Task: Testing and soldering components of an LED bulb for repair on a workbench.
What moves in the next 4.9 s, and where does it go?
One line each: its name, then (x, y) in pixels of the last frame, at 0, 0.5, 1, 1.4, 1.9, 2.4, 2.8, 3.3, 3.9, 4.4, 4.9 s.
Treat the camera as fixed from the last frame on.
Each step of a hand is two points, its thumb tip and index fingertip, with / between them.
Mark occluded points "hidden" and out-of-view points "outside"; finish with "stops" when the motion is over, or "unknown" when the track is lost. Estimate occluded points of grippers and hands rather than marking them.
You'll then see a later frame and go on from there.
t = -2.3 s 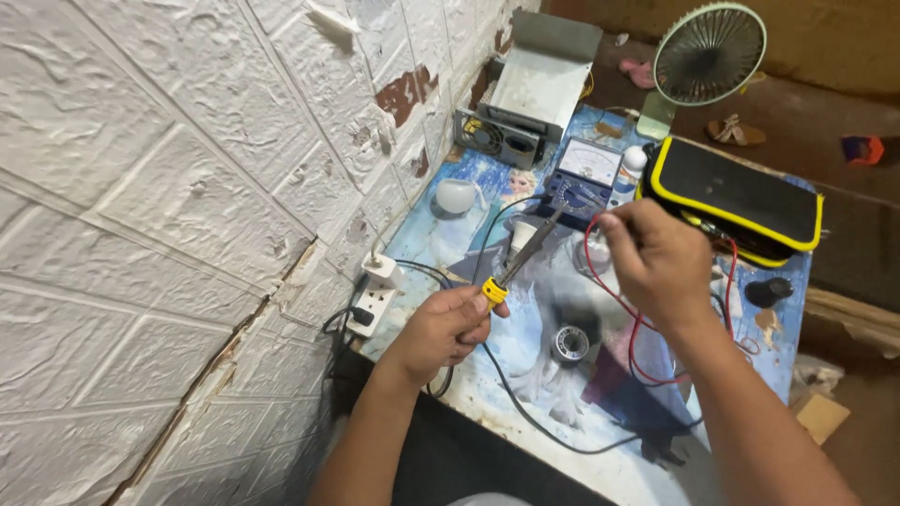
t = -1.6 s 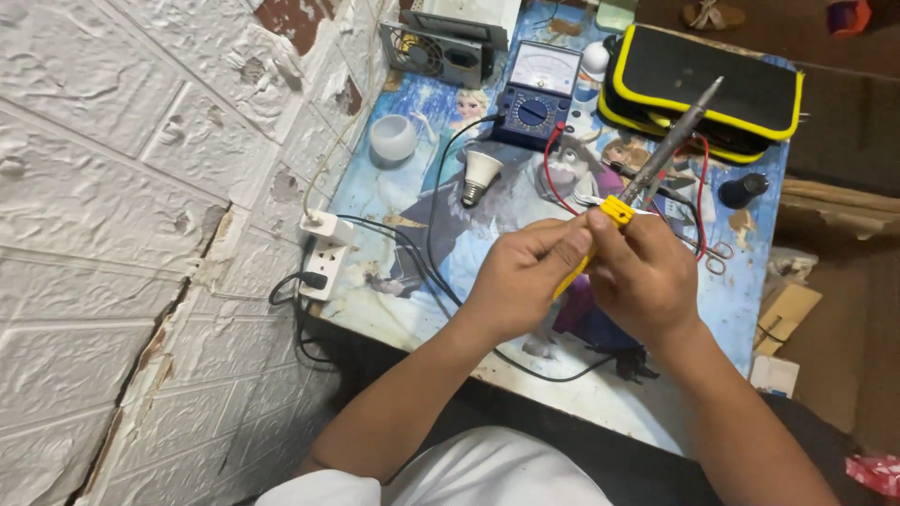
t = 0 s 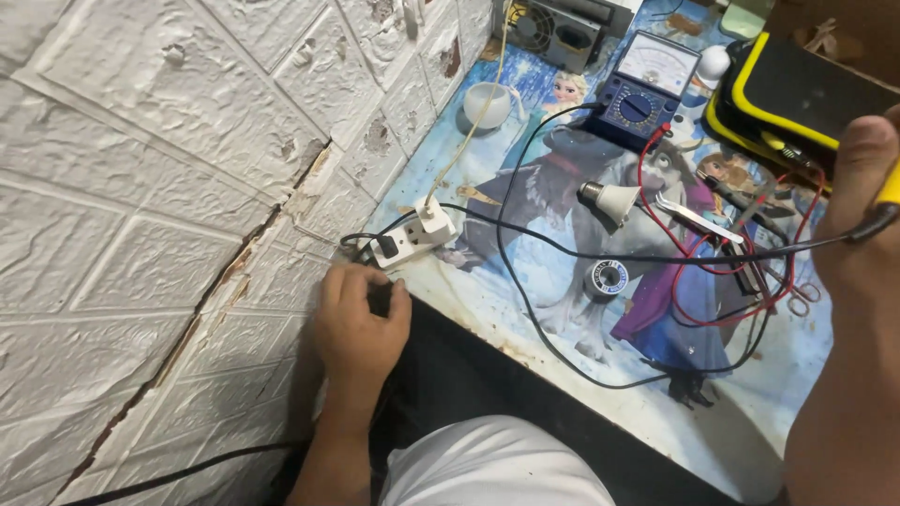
yellow-handled soldering iron: (889, 190) (864, 267) (844, 327) (727, 366) (720, 378) (729, 389) (725, 395) (732, 389) (704, 360) (773, 360) (724, 347)
white LED bulb body with screw base: (610, 201) (610, 201) (610, 201) (610, 201) (637, 237) (649, 254) (657, 255) stops
spool of solder wire: (606, 280) (606, 280) (606, 280) (606, 280) (606, 280) (606, 280) (610, 270) (609, 263) (667, 331) (598, 303) (607, 274)
left hand: (392, 284)/(380, 284) (406, 263)/(380, 272) (397, 282)/(382, 286) (535, 277)/(523, 279) (626, 236)/(642, 213) (631, 254)/(659, 235) (621, 281)/(624, 228) (603, 281)/(615, 239) (651, 355)/(642, 311) (579, 316)/(585, 305) (592, 261)/(571, 238)

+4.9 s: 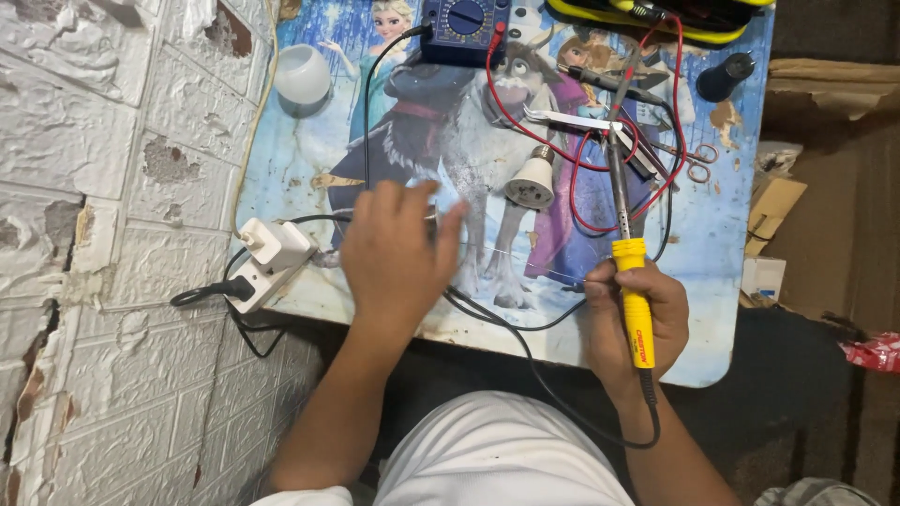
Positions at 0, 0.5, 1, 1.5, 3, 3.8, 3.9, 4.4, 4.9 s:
yellow-handled soldering iron: (629, 252) (612, 254) (601, 143) (614, 149) (632, 170) (641, 161) (639, 160) (642, 164) (673, 194)
white LED bulb body with screw base: (533, 180) (533, 180) (533, 180) (545, 248) (559, 224) (565, 219) (567, 222) (566, 231) (547, 218)
spool of solder wire: (452, 240) (451, 203) stops
left hand: (468, 211)/(441, 192) (532, 276)/(536, 264) (495, 174)/(503, 161) (539, 215)/(546, 183) (549, 215)/(552, 196) (564, 236)/(561, 198) (567, 242)/(562, 200) (568, 254)/(564, 209) (550, 234)/(540, 185)
right hand: (594, 284)/(617, 279) (578, 282)/(604, 280) (554, 202)/(583, 169) (560, 200)/(595, 178) (577, 226)/(623, 191) (584, 218)/(636, 176) (581, 220)/(632, 176) (578, 226)/(628, 185) (684, 248)/(680, 213)

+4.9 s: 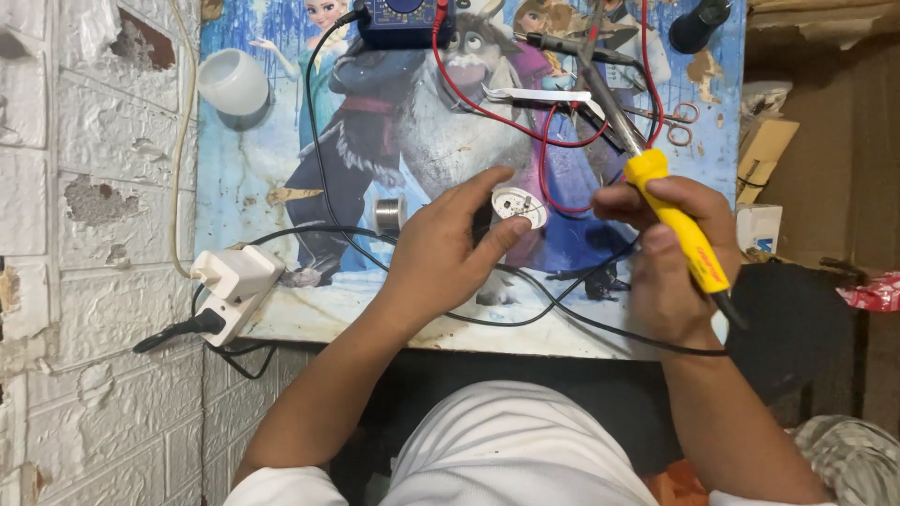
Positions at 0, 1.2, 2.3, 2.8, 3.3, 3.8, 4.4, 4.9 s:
yellow-handled soldering iron: (647, 169) (597, 147) (587, 145) (584, 160) (629, 157) (620, 157) (596, 167) (666, 314)
white LED bulb body with screw base: (517, 208) (513, 191) (518, 197) (515, 186) (551, 196) (545, 192) (525, 192) (527, 191)
left hand: (521, 225)/(507, 172) (520, 224)/(509, 197) (497, 214)/(499, 240) (509, 206)/(505, 227) (539, 219)/(524, 226) (502, 242)/(519, 225) (506, 227)/(498, 229) (502, 228)/(493, 228)
right hand: (664, 227)/(657, 188) (555, 224)/(579, 188) (540, 214)/(570, 178) (537, 237)/(567, 194) (574, 225)/(612, 187) (574, 207)/(598, 187) (565, 218)/(578, 199) (689, 345)/(678, 318)

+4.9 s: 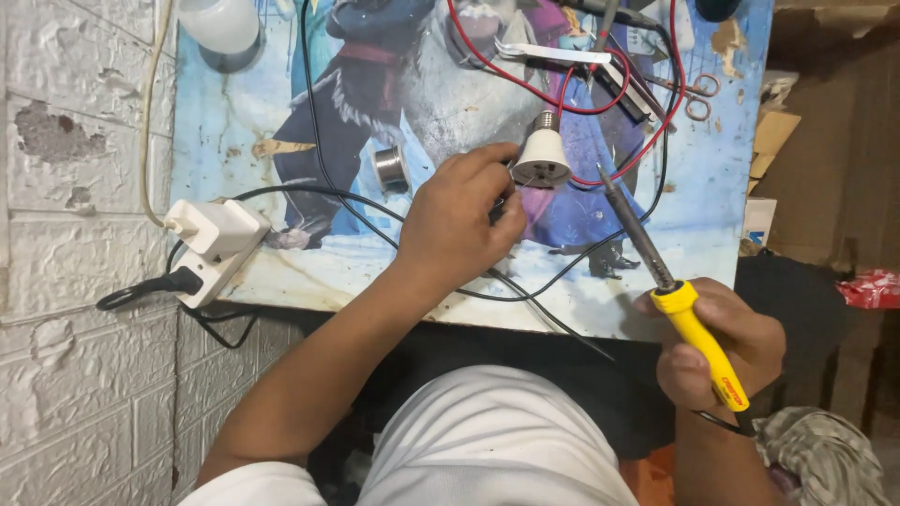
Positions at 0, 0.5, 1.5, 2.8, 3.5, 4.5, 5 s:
yellow-handled soldering iron: (674, 298) (643, 308) (650, 288) (647, 272) stops
right hand: (695, 330)/(685, 303) (666, 352)/(667, 315) (677, 324)/(675, 296) (666, 296)/(671, 277) (665, 295)/(670, 277) (661, 300)/(668, 275) (656, 300)/(668, 278)

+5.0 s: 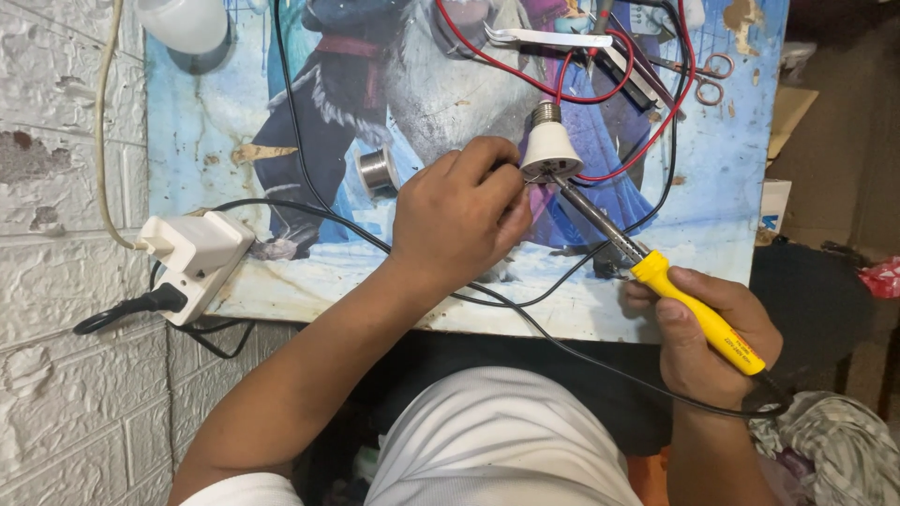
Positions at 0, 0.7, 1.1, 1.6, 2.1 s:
yellow-handled soldering iron: (650, 268) (676, 270) (670, 257) (669, 253) (675, 259)
right hand: (667, 299)/(679, 274) (680, 306)/(693, 288) (675, 291)/(690, 272) (675, 288)/(690, 266) (682, 292)/(698, 275)

